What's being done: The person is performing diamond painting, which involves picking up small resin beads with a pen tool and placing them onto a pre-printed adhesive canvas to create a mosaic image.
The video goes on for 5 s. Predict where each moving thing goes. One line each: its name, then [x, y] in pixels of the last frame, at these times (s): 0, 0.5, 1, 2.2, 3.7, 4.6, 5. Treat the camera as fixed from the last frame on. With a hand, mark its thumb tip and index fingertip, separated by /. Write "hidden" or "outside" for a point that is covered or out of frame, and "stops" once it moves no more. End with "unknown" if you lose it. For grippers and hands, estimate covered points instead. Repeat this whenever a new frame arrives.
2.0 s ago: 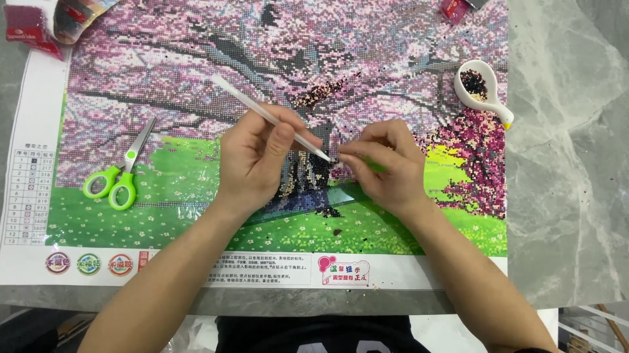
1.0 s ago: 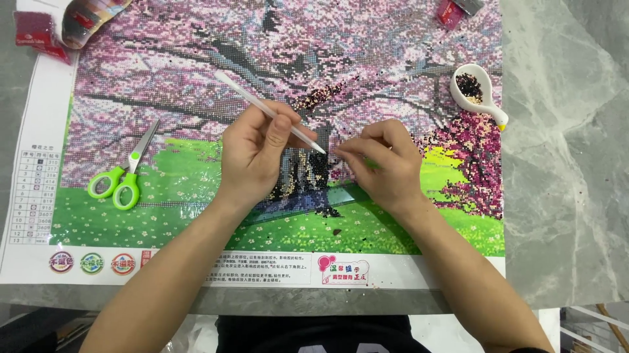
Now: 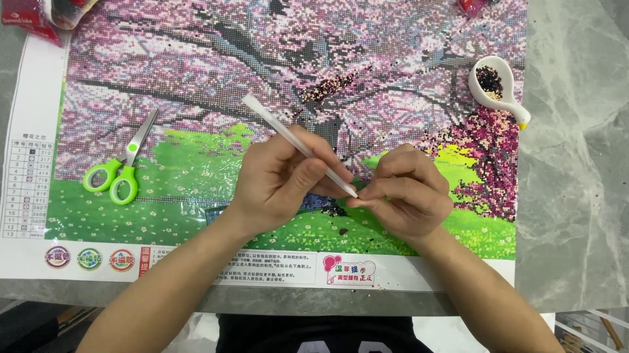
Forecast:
white diamond painting pen: [300, 146] [308, 142] [315, 138] [315, 136] [324, 143] [292, 108] [305, 119]
left hand: [322, 160]/[337, 165] [328, 160]/[342, 162] [332, 155]/[343, 158] [333, 149]/[343, 157] [333, 141]/[345, 160] [310, 120]/[311, 126] [321, 131]/[323, 134]
right hand: [351, 200]/[360, 197] [345, 200]/[357, 196] [339, 203]/[354, 196] [345, 199]/[359, 193] [340, 199]/[358, 192] [326, 209]/[345, 184] [326, 194]/[346, 170]

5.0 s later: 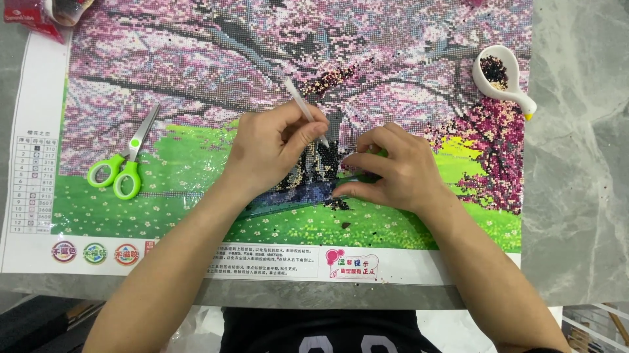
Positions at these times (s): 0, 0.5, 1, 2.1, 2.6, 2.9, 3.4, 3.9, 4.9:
white diamond painting pen: [307, 112] [316, 122] [314, 120] [291, 99] [287, 96] [284, 96] [284, 95] [286, 95] [302, 121]
left hand: [322, 124]/[325, 127] [327, 128]/[329, 131] [326, 130]/[327, 131] [310, 105]/[316, 109] [308, 102]/[315, 105] [307, 101]/[314, 102] [306, 99]/[313, 100] [307, 101]/[314, 102] [322, 127]/[335, 129]
right hand: [329, 187]/[349, 163] [322, 193]/[337, 154] [320, 196]/[334, 154] [319, 201]/[330, 152] [337, 165]/[348, 126] [334, 164]/[343, 140] [339, 140]/[352, 99] [329, 156]/[341, 111] [355, 176]/[362, 175]

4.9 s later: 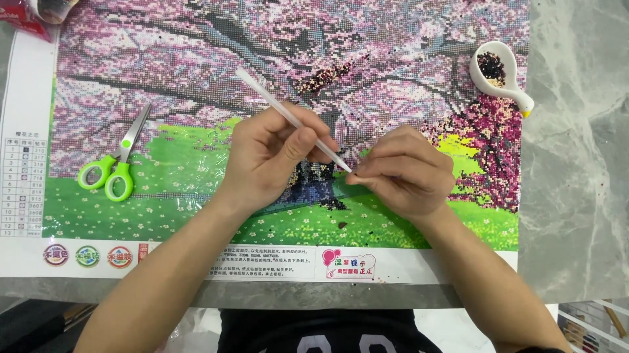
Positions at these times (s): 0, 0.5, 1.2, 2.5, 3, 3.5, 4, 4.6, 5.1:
white diamond painting pen: [294, 121] [301, 129] [304, 127] [310, 126] [308, 124] [310, 126] [311, 127] [289, 106] [287, 103]
left hand: [315, 127]/[329, 129] [322, 143]/[336, 142] [323, 140]/[336, 140] [326, 132]/[337, 140] [322, 130]/[336, 138] [325, 131]/[336, 138] [326, 131]/[338, 139] [301, 106]/[316, 113] [297, 98]/[309, 108]
right hand: [349, 176]/[356, 175] [347, 185]/[356, 184] [344, 183]/[356, 181] [341, 185]/[354, 180] [341, 184]/[354, 179] [341, 183]/[353, 178] [342, 182]/[353, 177] [350, 144]/[355, 141] [344, 117]/[351, 122]

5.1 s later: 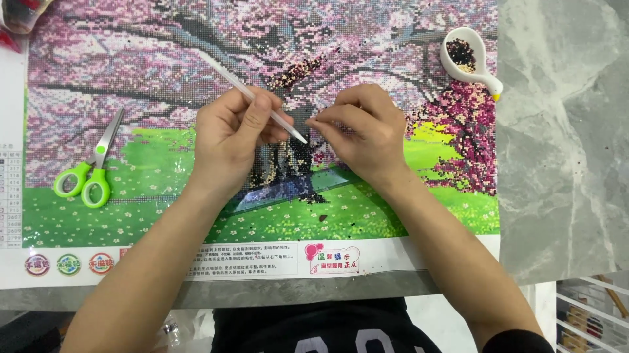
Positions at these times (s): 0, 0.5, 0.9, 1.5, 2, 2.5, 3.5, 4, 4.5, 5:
white diamond painting pen: [255, 99] [220, 79] [226, 81] [238, 85] [225, 85] [232, 103] [232, 102] [238, 103] [237, 107] [241, 111]
left hand: [263, 93]/[279, 104] [217, 67]/[240, 75] [229, 73]/[250, 82] [240, 75]/[259, 83] [216, 74]/[237, 84] [250, 102]/[252, 99] [246, 105]/[245, 104] [251, 108]/[251, 106] [255, 112]/[254, 111] [259, 114]/[255, 114]
right hand: [314, 110]/[321, 115] [308, 137]/[307, 133] [316, 227]/[321, 223] unknown

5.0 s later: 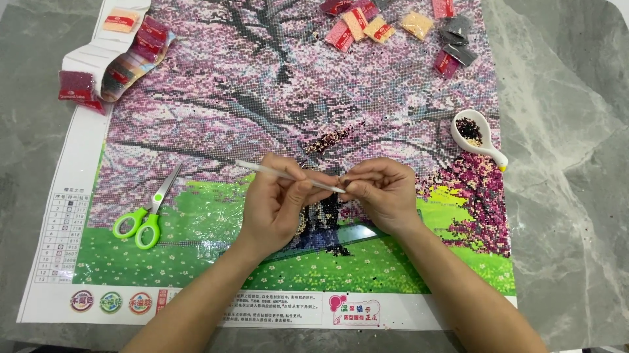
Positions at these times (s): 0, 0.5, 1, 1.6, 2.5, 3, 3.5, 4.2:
white diamond painting pen: [290, 176] [246, 148] [253, 149] [257, 150] [292, 178] [295, 175] [298, 172] [309, 174]
left hand: [305, 180]/[301, 179] [255, 148]/[252, 144] [263, 149]/[262, 146] [266, 151]/[265, 147] [303, 185]/[305, 179] [308, 184]/[310, 177] [312, 181]/[312, 173] [319, 176]/[320, 177]
right hand: [348, 185]/[353, 168] [340, 254]/[344, 252] [334, 191]/[330, 186] [342, 174]/[343, 170] [339, 210]/[350, 207] [339, 209]/[348, 206] [334, 209]/[346, 205] [330, 214]/[343, 208]

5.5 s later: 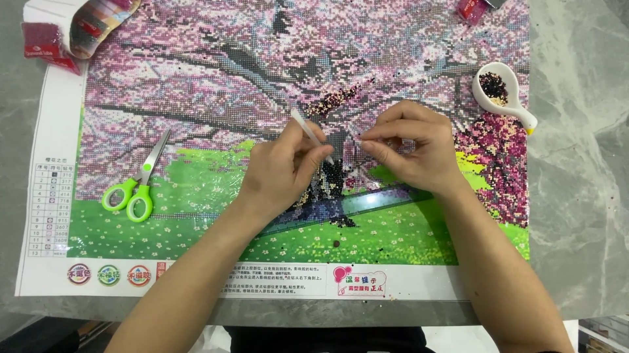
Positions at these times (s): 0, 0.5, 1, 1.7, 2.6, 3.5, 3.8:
white diamond painting pen: [313, 136] [321, 145] [318, 142] [304, 132] [285, 109] [273, 108] [273, 108]
transparent blue ruler: [340, 207] [340, 207] [340, 207] [340, 207] [330, 209] [336, 171] [341, 164]
left hand: [330, 148]/[322, 140] [332, 155]/[327, 150] [332, 150]/[325, 147] [322, 139]/[312, 135] [296, 139]/[285, 125] [308, 152]/[306, 121] [326, 171]/[334, 168]
right hand: [360, 140]/[363, 135] [366, 161]/[352, 162] [355, 170]/[345, 170] [354, 174]/[338, 170] [388, 216]/[362, 195] [371, 216]/[348, 186] [373, 212]/[351, 177]

